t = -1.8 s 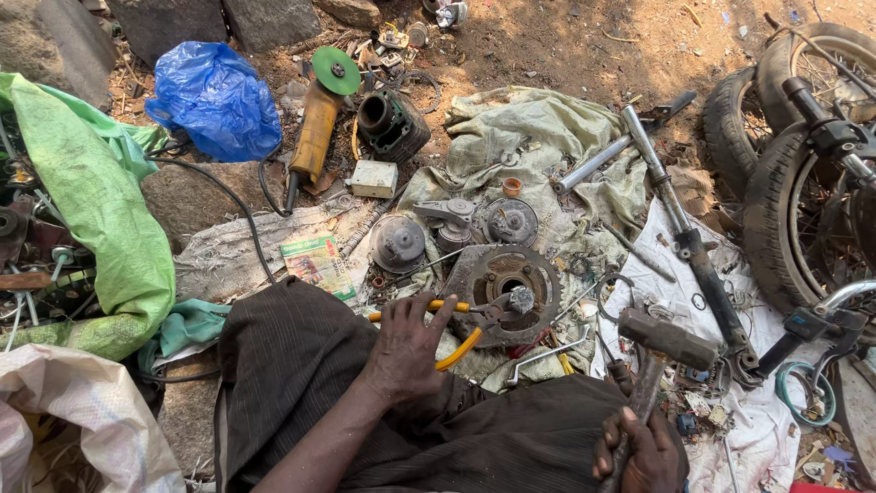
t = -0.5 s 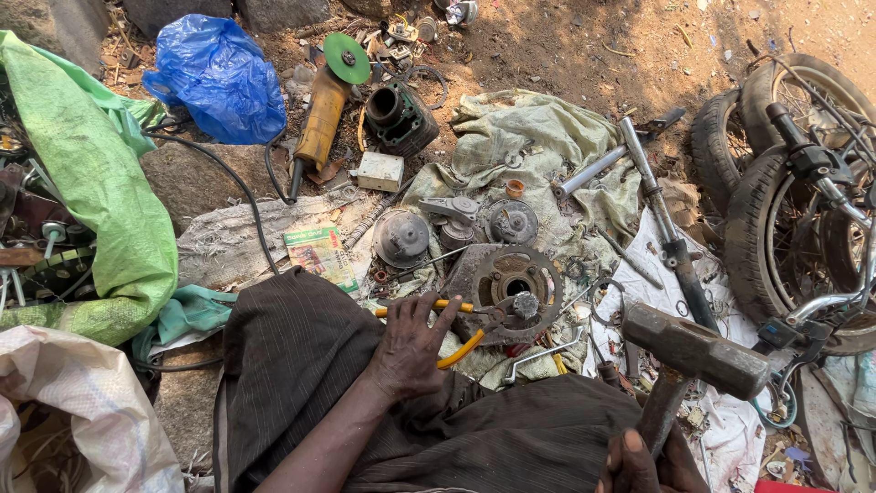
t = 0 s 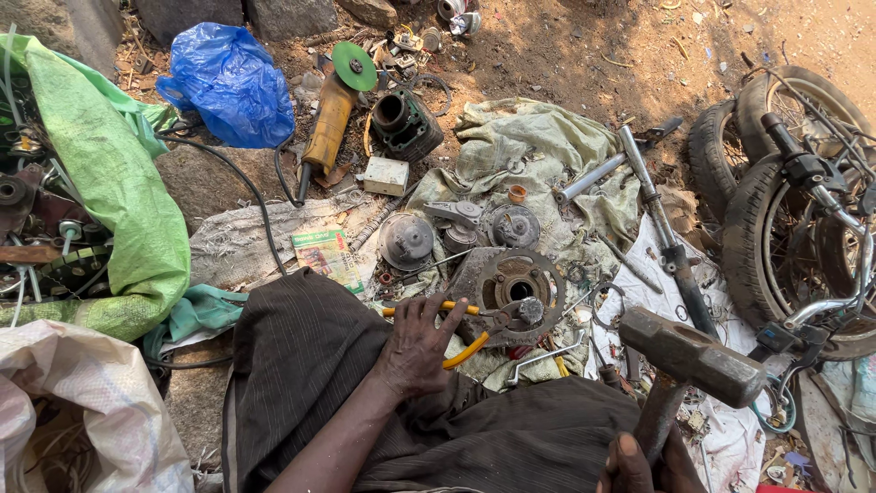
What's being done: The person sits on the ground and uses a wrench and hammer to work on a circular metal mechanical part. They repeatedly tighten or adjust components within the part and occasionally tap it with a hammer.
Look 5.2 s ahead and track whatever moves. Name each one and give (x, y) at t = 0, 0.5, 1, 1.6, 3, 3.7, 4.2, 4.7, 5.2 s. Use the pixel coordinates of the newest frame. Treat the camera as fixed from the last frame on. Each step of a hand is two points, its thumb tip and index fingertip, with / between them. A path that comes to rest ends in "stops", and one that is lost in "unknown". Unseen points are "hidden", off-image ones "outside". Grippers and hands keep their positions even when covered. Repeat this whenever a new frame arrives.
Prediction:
steel sledge hammer: (677, 377) (570, 349) (666, 395) (772, 421) (620, 372) (608, 366) (606, 358) (735, 323) (713, 349)
yellow-handled pliers: (474, 325) (476, 322) (476, 320) (474, 320) (474, 305) (475, 304) (474, 304) (480, 307) (481, 314)
short steel punch: (528, 311) (526, 312) (527, 302) (527, 309) (520, 280) (519, 278) (519, 277) (525, 285) (532, 296)
left hand: (441, 364)/(463, 299) (439, 365)/(464, 299) (439, 360)/(459, 294) (438, 363)/(464, 297) (453, 352)/(456, 283) (453, 350)/(455, 282) (457, 352)/(456, 283) (459, 357)/(462, 287) (455, 361)/(463, 289)
right hand: (630, 434)/(655, 413) (556, 411)/(578, 385) (610, 442)/(635, 415) (645, 432)/(670, 417) (586, 418)/(591, 413) (579, 414)/(584, 408) (577, 409)/(583, 403) (691, 376)/(713, 364) (658, 391)/(671, 389)

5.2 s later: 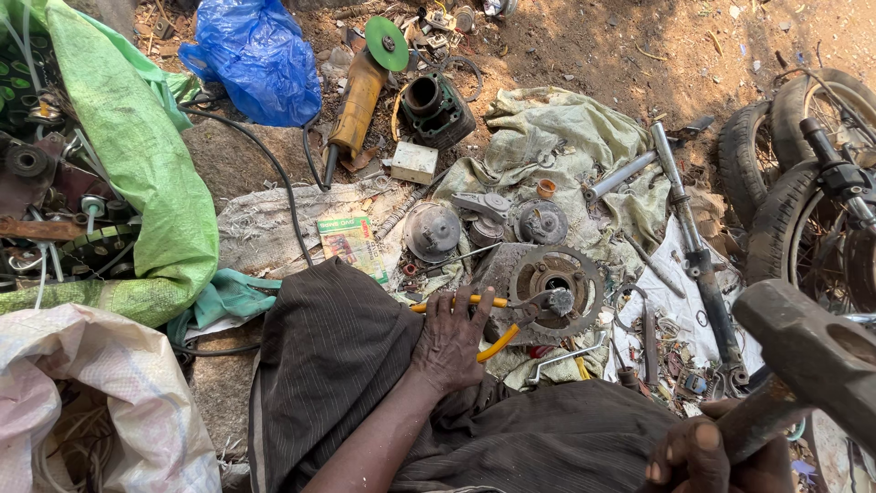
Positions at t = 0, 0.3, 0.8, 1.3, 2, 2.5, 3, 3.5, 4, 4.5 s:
steel sledge hammer: (794, 383) (687, 388) (535, 391) (504, 396) (504, 396) (504, 396) (504, 396) (512, 382) (679, 327) (663, 369)
yellow-handled pliers: (504, 315) (492, 316) (479, 292) (475, 273) (490, 289) (490, 288) (490, 290) (496, 288) (500, 294) (491, 278)
short steel punch: (558, 300) (543, 299) (529, 266) (513, 234) (543, 268) (539, 273) (542, 275) (552, 273) (557, 285) (543, 257)
left hand: (473, 361)/(488, 288) (456, 363)/(482, 291) (459, 346)/(462, 267) (467, 332)/(452, 255) (460, 336)/(479, 264) (454, 337)/(479, 264) (457, 334)/(480, 265) (458, 329)/(488, 263) (455, 334)/(492, 270) (458, 328)/(481, 257)
right hand: (708, 415)/(716, 411) (637, 435)/(641, 427) (524, 414)/(516, 420) (598, 314)/(597, 319) (536, 296)/(556, 249) (534, 287)/(536, 255) (533, 327)/(556, 315) (514, 389)/(512, 393) (669, 360)/(632, 358) (662, 399)/(623, 400)

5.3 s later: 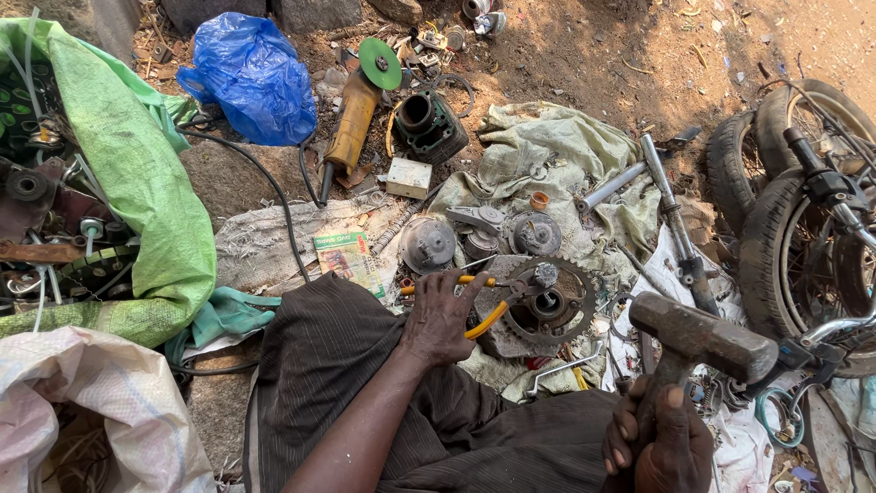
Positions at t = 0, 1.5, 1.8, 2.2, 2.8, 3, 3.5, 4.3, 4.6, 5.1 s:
steel sledge hammer: (684, 359) (462, 360) (474, 378) (474, 378) (449, 363) (463, 369) (483, 400) stops
yellow-handled pliers: (493, 294) (354, 224) (359, 248) (359, 248) (341, 239) (344, 232) (365, 248) stops
short steel punch: (543, 277) (363, 206) stops
round sprocket with hub: (549, 301) (549, 301) (548, 318) (537, 317) (515, 329) stops
silver ring wrench: (565, 366) (565, 366) (565, 366) (565, 366) (565, 366) (565, 366) (589, 370) (572, 366) (580, 369) (524, 382)
left hand: (467, 340)/(487, 274) (385, 243)/(336, 207) (498, 311)/(492, 281) (508, 315)/(502, 285) (372, 282)/(366, 259) (350, 269)/(354, 244) (502, 299)/(483, 293) (497, 312)/(481, 304) (490, 322)/(481, 316) (491, 319)/(490, 322)
right hand: (682, 395)/(637, 392) (490, 370)/(497, 370) (592, 343)/(594, 345) (580, 338)/(571, 338) (479, 428)/(496, 410) (476, 435)/(487, 427) (542, 384)/(556, 393) (541, 377)/(540, 378) (561, 377)/(558, 380) (536, 421)/(504, 432)

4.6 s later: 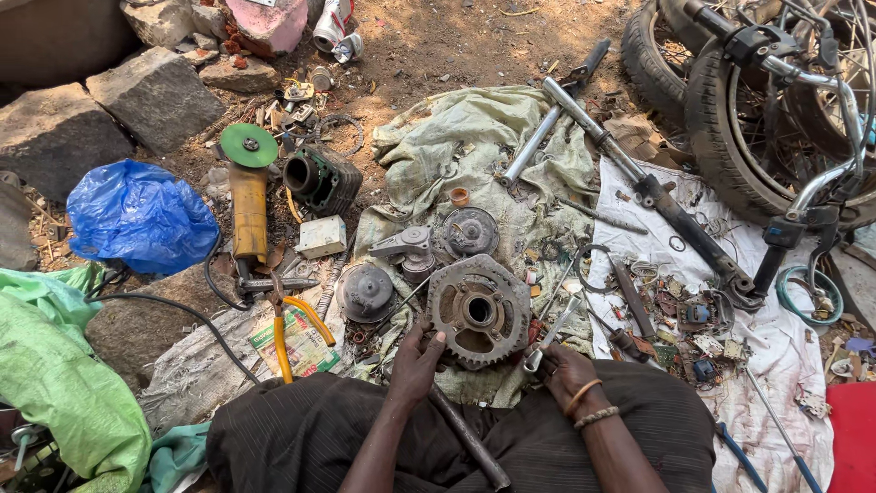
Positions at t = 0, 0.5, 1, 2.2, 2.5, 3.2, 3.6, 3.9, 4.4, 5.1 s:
round sprocket with hub: (479, 312) (485, 312) (489, 313) (491, 320) (490, 319) (488, 314) (502, 308) (511, 335) (523, 333) (530, 332)
silver ring wrench: (553, 333) (487, 379) (475, 394) (494, 394) (498, 405) (545, 355) (546, 261) (532, 278) (510, 304) (510, 285)
left hand: (442, 331)/(440, 323) (444, 326)/(449, 327) (457, 324)/(457, 324) (437, 336)/(436, 333) (468, 352)/(486, 328) (495, 328)/(503, 307) (477, 305)/(483, 285) (485, 325)/(491, 313) (486, 332)/(486, 295) (488, 330)/(490, 288)
right hand: (545, 343)/(546, 347) (524, 405)/(501, 426) (495, 419)/(478, 440) (510, 419)/(495, 439) (514, 418)/(498, 435) (527, 426)/(554, 373) (559, 305)/(565, 263) (543, 296)/(530, 264) (530, 309)/(529, 305) (550, 289)/(523, 278)

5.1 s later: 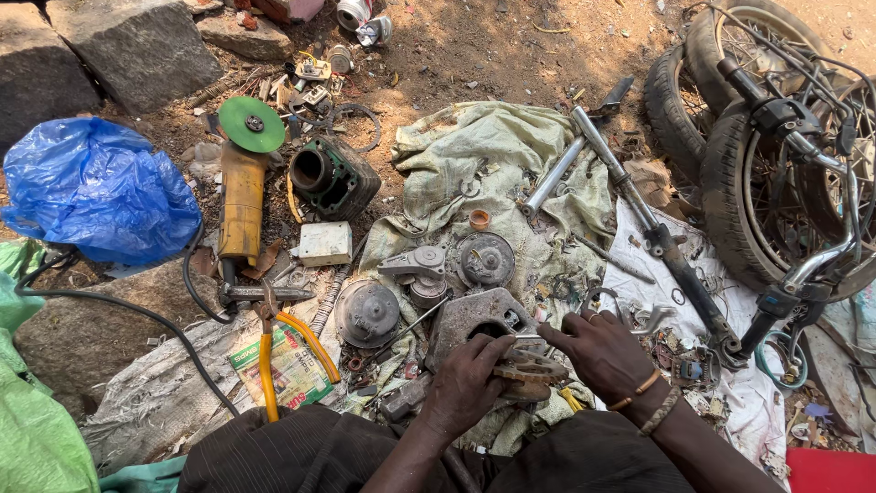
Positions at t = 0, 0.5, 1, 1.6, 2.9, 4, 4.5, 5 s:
round sprocket with hub: (527, 374) (530, 372) (531, 372) (532, 378) (529, 355) (546, 349) (540, 361) (540, 366)
silver ring wrench: (534, 337) (536, 338) (539, 341) (585, 345) (576, 311) (586, 304) (580, 327) (573, 327)
dark flat metal bar: (630, 347) (630, 347) (630, 347) (630, 347) (622, 338) (646, 299) (646, 335) (666, 303)
left hand: (502, 380)/(511, 336) (498, 379)/(512, 340) (501, 374)/(514, 341) (518, 377)/(520, 330) (533, 354)/(505, 322) (565, 347)/(520, 332) (548, 356)/(515, 340) (542, 369)/(515, 334)
right hand: (569, 342)/(539, 324) (572, 345)/(547, 340) (571, 352)/(539, 338) (635, 370)/(635, 320) (623, 366)/(636, 355) (700, 349)/(709, 331) (665, 374)/(679, 361) (650, 312)/(637, 304)

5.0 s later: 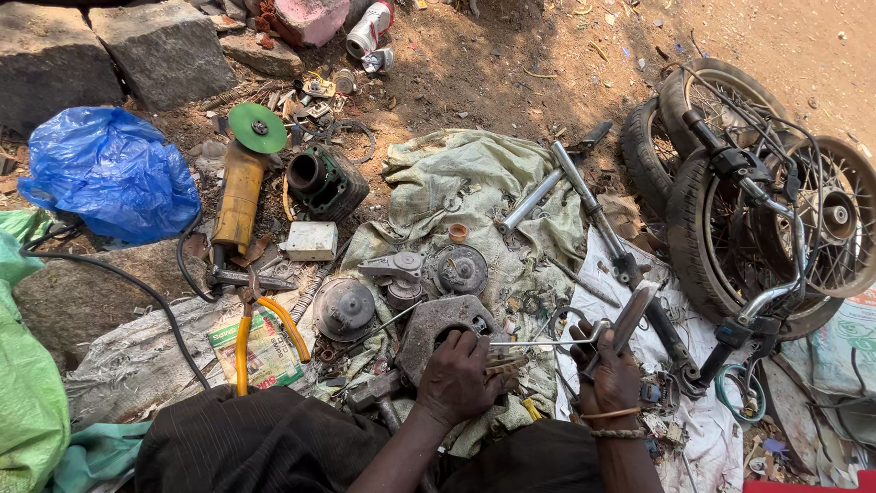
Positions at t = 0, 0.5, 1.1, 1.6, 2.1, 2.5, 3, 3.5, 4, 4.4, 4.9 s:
round sprocket with hub: (502, 373) (503, 366) (505, 357) (506, 355) (507, 357) (506, 353) (504, 358) (505, 358) (507, 359) (507, 367) (478, 372)
silver ring wrench: (541, 342) (533, 329) (529, 323) (530, 319) (521, 326) (526, 307) (525, 323) (519, 336) (519, 338) hidden hidden
dark flat metal bar: (627, 323) (606, 274) (584, 271) (582, 275) (563, 280) (574, 242) (553, 287) (563, 292) (558, 306) (603, 359) (603, 359)
left hand: (504, 376)/(481, 340) (514, 372)/(482, 334) (518, 364)/(482, 329) (517, 361)/(482, 332) (518, 363)/(484, 332) (519, 361)/(482, 328) (521, 364)/(482, 331) (523, 366)/(483, 345) (523, 369)/(488, 352) (520, 375)/(489, 351) (447, 374)/(417, 375)
right hand: (611, 330)/(602, 324) (580, 292)/(587, 280) (565, 298)/(584, 271) (569, 304)/(591, 280) (547, 305)/(564, 290) (559, 278)/(589, 243) (552, 318)/(609, 265) (551, 321)/(565, 302) (565, 328)/(571, 314) (537, 350)/(529, 316) (519, 357)/(520, 336)

